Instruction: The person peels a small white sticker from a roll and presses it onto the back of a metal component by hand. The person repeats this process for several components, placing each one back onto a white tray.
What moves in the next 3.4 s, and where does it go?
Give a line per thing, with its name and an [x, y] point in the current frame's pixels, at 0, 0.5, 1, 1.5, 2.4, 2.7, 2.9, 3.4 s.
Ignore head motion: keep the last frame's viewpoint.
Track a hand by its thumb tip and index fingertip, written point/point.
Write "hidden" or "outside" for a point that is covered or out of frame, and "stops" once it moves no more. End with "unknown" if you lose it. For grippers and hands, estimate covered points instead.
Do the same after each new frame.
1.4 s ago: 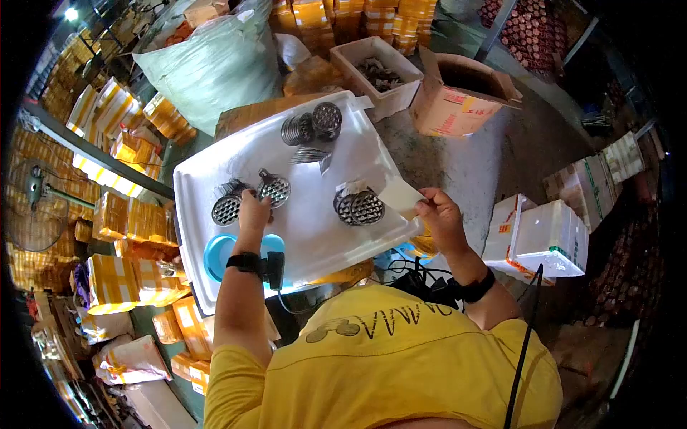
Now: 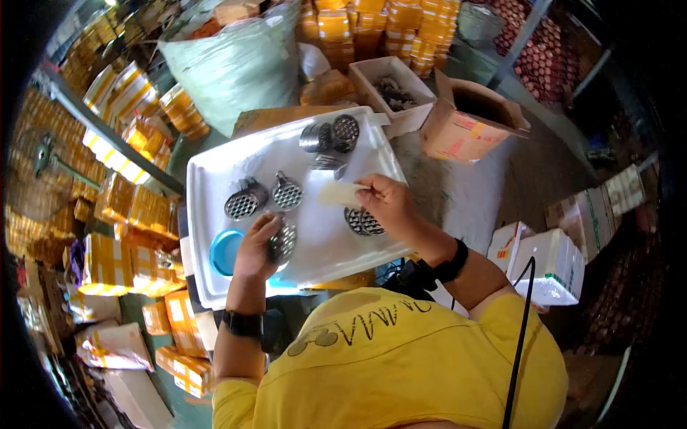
round perforated metal component with wire loop: [282, 240] [309, 257] [312, 260] [302, 260] stops
small white sticker: [342, 194] [321, 213] [318, 226] [308, 225] [277, 228] [280, 229] [278, 229] [275, 232]
left hand: [276, 224]/[282, 214] [303, 243]/[308, 229] [305, 245]/[311, 232] [294, 243]/[300, 232] [278, 248]/[288, 234] [279, 250]/[287, 235] [277, 248]/[286, 234] [278, 244]/[285, 238]
right hand: [359, 195]/[357, 187] [335, 209]/[326, 200] [331, 221]/[321, 215] [318, 233]/[299, 205] [278, 224]/[277, 218] [283, 222]/[279, 216] [282, 224]/[277, 218] [276, 228]/[272, 225]

